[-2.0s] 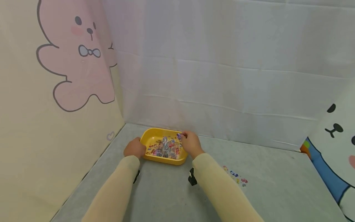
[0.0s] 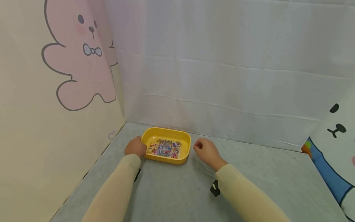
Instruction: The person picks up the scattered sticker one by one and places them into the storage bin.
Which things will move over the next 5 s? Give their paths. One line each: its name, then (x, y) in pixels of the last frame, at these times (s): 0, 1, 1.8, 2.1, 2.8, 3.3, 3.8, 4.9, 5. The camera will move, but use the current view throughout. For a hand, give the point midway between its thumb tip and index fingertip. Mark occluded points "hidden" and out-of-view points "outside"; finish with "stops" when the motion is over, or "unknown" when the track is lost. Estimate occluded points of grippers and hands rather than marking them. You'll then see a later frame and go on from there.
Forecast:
right hand: (193, 148) (229, 163) (241, 179) (240, 181) (241, 186) (242, 186) (241, 186) (241, 179) (241, 177)

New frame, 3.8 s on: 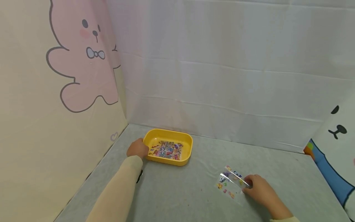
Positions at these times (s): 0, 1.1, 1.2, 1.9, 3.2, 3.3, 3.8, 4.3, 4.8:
clear sheet of colorful stickers: (232, 183) (231, 183) (231, 182) (226, 172) (201, 140) (197, 139) (185, 137) (179, 139) (176, 145)
right hand: (243, 187) (242, 180) (243, 178) (239, 171) (210, 141) (208, 140) (195, 138) (187, 140) (183, 143)

